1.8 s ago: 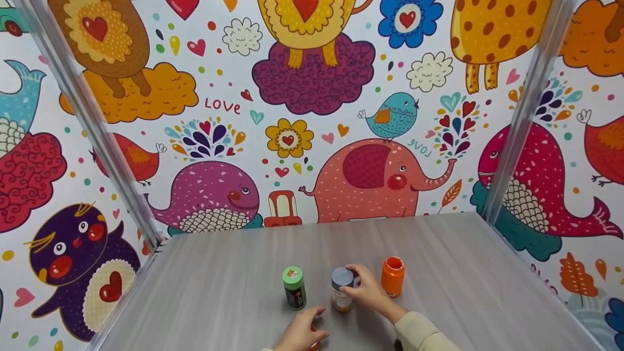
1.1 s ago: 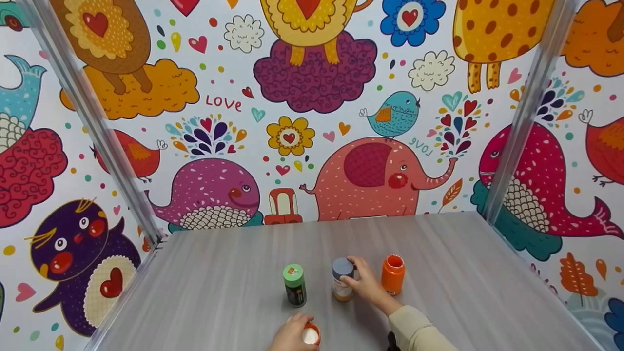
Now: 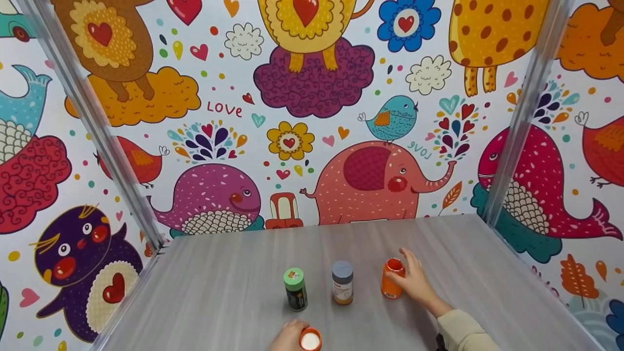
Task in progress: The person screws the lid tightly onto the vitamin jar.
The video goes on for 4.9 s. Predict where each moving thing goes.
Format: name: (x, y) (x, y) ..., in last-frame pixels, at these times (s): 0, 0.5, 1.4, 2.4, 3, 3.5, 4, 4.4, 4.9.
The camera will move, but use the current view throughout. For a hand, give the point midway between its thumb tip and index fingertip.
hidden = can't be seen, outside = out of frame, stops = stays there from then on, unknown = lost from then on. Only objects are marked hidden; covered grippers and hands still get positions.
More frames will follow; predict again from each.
orange vitamin jar: (392, 279) (393, 278) (391, 283) (363, 309) (355, 313) (354, 314) (352, 313) (352, 316) (351, 318)
orange screw lid: (310, 340) (311, 342) (310, 340) (313, 328) (323, 311) (333, 299) (340, 294) (348, 293) (350, 296)
left hand: (313, 343) (313, 347) (313, 347) (315, 334) (326, 318) (334, 306) (343, 300) (352, 297) (356, 302)
right hand: (393, 265) (395, 277) (390, 281) (363, 306) (358, 310) (357, 311) (355, 310) stops

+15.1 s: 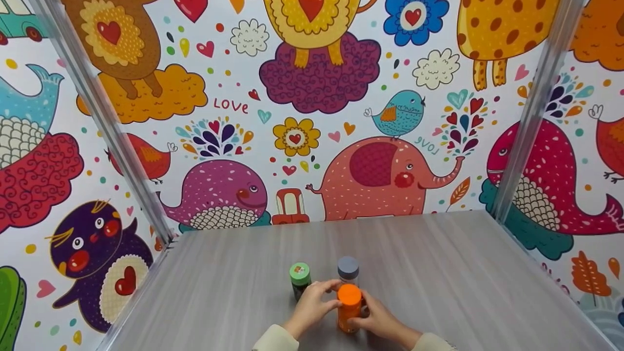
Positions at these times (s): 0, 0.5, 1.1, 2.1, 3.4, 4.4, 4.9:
left hand: (343, 296) (349, 296) (358, 295) (349, 301) stops

